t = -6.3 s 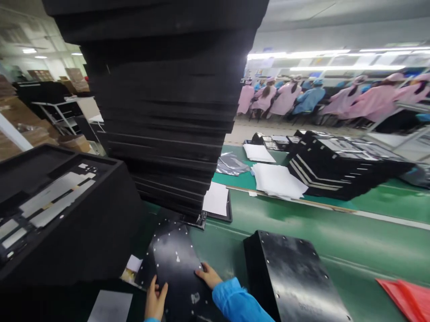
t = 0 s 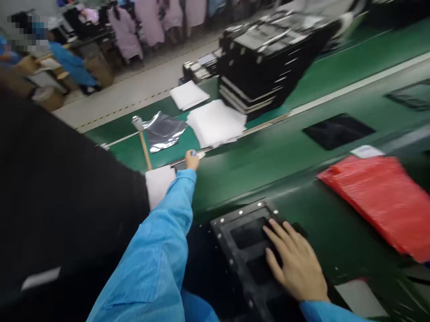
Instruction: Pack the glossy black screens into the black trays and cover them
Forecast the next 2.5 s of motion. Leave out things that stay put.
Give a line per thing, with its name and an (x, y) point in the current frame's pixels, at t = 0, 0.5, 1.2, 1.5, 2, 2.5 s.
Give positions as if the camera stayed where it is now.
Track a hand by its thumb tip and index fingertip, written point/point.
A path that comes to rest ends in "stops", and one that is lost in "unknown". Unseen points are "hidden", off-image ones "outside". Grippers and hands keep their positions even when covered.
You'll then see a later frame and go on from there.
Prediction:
plain black cover plate: hidden (136, 312) (136, 312) (136, 312) (135, 315) (142, 319)
black slotted tray stack: (259, 264) (268, 260) (273, 260) stops
small blue tool: (195, 154) outside (131, 250) (133, 250) stops
left hand: (198, 155)/(200, 147) outside (136, 248)/(130, 243) (139, 246)/(135, 243) (132, 273)/(118, 272) (129, 313)/(126, 317)
right hand: (271, 248)/(263, 227) (257, 253)/(258, 233) (260, 250)/(260, 226) (259, 253)/(261, 225) (261, 254)/(261, 231) outside

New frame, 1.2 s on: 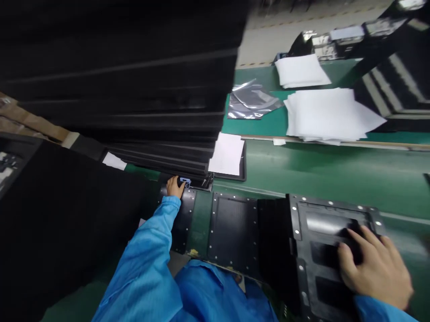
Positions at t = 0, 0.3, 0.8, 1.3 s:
plain black cover plate: (180, 217) (180, 217) (176, 219) (175, 226)
left hand: (182, 183)/(178, 177) (185, 183)/(182, 179) (175, 197)/(165, 190) (163, 218)/(159, 219)
right hand: (340, 241)/(346, 226) (337, 243)/(346, 226) (341, 244)/(344, 230) (224, 265)/(217, 255)

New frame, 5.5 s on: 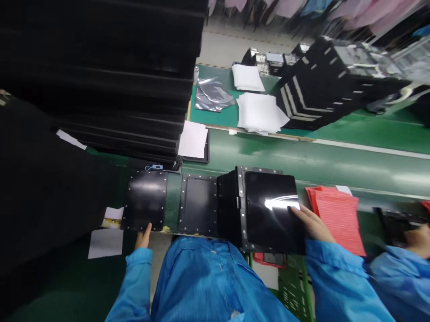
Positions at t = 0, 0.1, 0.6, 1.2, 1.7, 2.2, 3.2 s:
shallow black tray: (200, 206) (200, 206) (200, 206) (200, 206) (200, 206) (200, 206) (210, 205)
black slotted tray stack: (265, 211) (265, 211) (264, 212) (268, 214) (270, 213) (275, 214) (265, 210)
glossy black screen: (273, 212) (272, 212) (260, 209) (260, 209) (268, 208) (272, 214) (261, 208)
left hand: (149, 225)/(149, 229) (153, 232)/(151, 236) (248, 249)/(231, 213) (238, 179)/(229, 169) (266, 220)/(258, 203) (269, 254)/(265, 251) (204, 209)/(198, 202)
right hand: (290, 207)/(293, 208) (283, 206)/(287, 205) (281, 227)/(277, 208) (280, 184)/(269, 172) (277, 173)/(268, 167) (266, 181)/(255, 180) (279, 258)/(260, 237)

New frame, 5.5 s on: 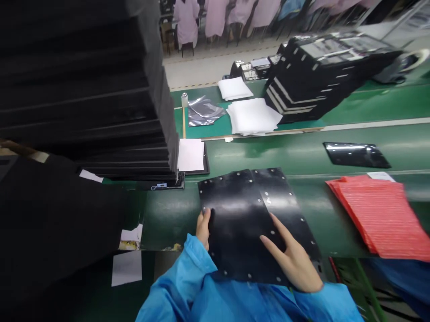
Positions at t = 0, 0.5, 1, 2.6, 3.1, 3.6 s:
plain black cover plate: (239, 228) (249, 225) (243, 226) hidden hidden hidden
flat dark pry strip: hidden (276, 220) (278, 220) (285, 217) hidden hidden
right hand: (263, 236)/(266, 212) (291, 217)/(287, 203) (308, 218)/(301, 205) unknown

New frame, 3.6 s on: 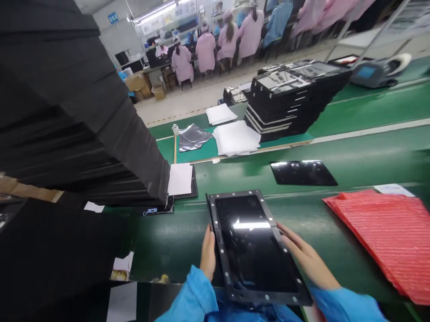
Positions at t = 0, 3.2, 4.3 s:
black slotted tray stack: (255, 248) (242, 239) (244, 246)
glossy black screen: (255, 245) (243, 236) (243, 243)
left hand: (210, 228)/(212, 221) (69, 313)/(73, 305) (226, 282)/(209, 258)
right hand: (274, 231)/(266, 222) (253, 222)/(250, 217) (287, 294)/(282, 258)

